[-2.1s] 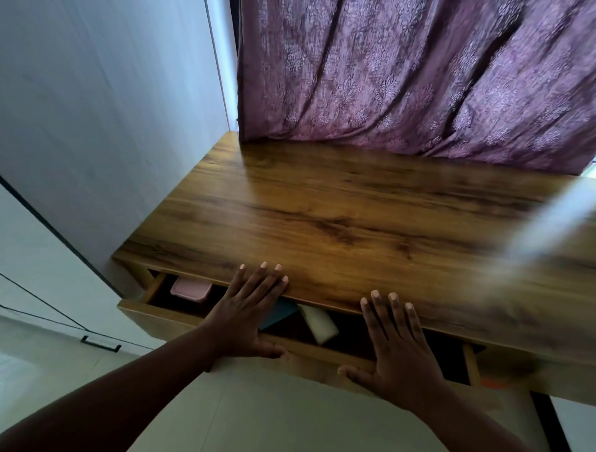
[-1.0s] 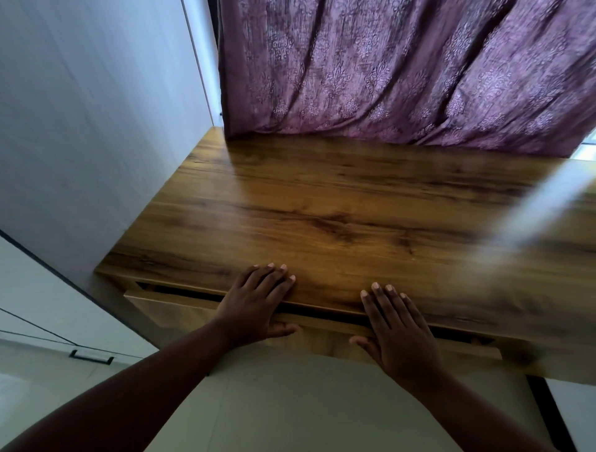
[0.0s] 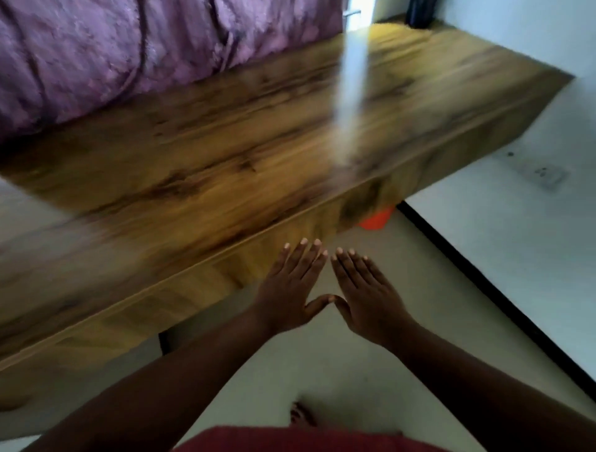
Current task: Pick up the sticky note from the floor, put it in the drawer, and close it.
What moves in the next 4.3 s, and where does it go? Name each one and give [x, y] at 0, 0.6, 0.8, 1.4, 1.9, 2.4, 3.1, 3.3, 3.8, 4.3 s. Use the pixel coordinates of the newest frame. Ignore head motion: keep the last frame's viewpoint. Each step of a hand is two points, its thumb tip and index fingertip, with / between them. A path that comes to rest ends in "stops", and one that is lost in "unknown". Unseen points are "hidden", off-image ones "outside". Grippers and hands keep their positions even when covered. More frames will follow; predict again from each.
left hand: [333, 295]/[321, 256] outside/[577, 443] outside outside outside outside outside outside outside outside
right hand: [334, 297]/[339, 261] outside outside outside outside outside outside outside outside outside

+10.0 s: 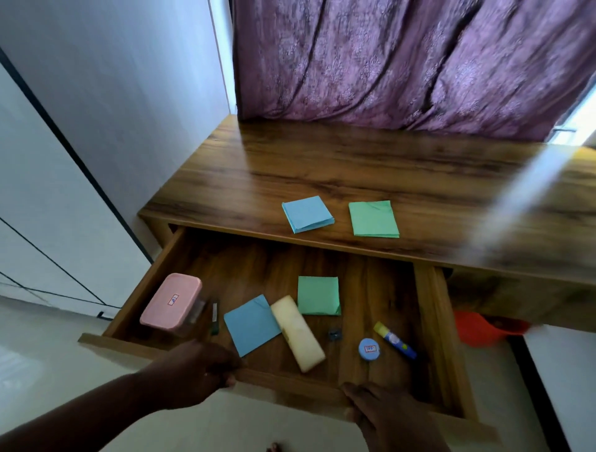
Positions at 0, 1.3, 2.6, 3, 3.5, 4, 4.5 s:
wooden desk drawer: [284, 373] [248, 326] [248, 326] [258, 384] [280, 352] [287, 269] [309, 241]
blue sticky note: [307, 213] [278, 251] [235, 255] [235, 255] [235, 255] hidden hidden
green sticky note: [373, 219] [373, 245] [282, 258] [282, 258] [282, 258] hidden hidden
left hand: [244, 377]/[251, 366] [267, 278]/[281, 259] [256, 302]/[254, 268] [251, 379]/[243, 322] [263, 345]/[253, 291] [281, 273]/[270, 231] [291, 252]/[283, 229]
right hand: [351, 398]/[328, 381] [370, 271]/[363, 257] [262, 304]/[264, 277] [312, 376]/[309, 340] [315, 366]/[330, 315] [322, 285]/[351, 243] [338, 268]/[349, 234]

